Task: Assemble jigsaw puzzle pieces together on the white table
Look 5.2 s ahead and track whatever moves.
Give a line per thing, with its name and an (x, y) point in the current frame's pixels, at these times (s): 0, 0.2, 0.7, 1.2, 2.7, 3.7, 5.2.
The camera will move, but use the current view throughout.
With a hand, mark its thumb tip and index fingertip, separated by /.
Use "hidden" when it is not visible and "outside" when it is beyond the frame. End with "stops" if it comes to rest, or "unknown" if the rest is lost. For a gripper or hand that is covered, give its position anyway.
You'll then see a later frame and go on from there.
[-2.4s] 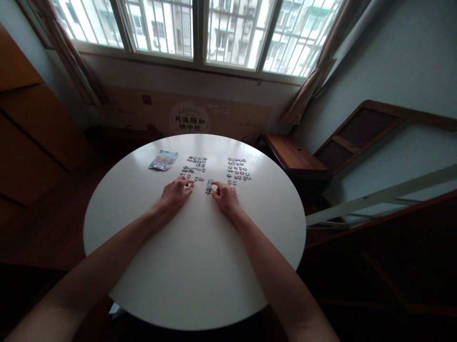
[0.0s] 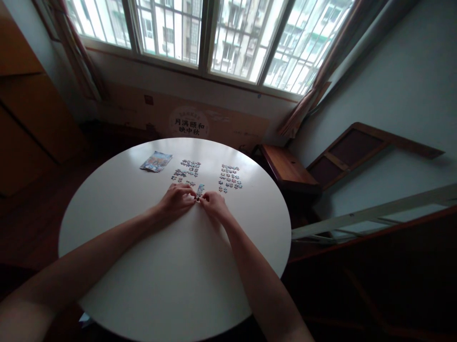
left hand: (195, 201)/(195, 200) (195, 200)/(196, 201) (195, 201)/(196, 201) (191, 199)/(195, 199) (191, 200)/(184, 204) stops

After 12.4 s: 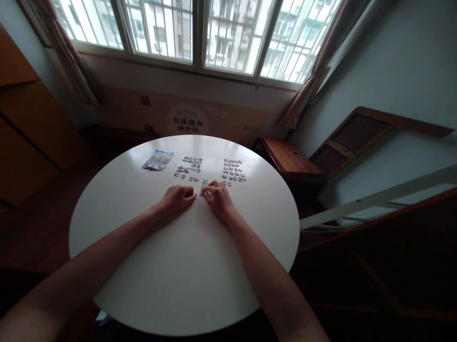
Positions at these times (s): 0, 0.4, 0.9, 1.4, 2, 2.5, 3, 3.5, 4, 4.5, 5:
small jigsaw piece: (196, 180) (196, 180) (196, 180) (196, 180) (196, 180) (196, 180) (196, 180) (196, 180) (196, 180) (195, 188) (195, 192)
left hand: (196, 195)/(189, 200) (196, 195)/(189, 200) (196, 195)/(189, 200) (195, 195)/(189, 200) (196, 195)/(189, 200) (196, 195)/(189, 200) (196, 195)/(189, 200) (195, 195)/(190, 199) (197, 193)/(195, 181) (194, 191)/(197, 185) (194, 192)/(196, 191)

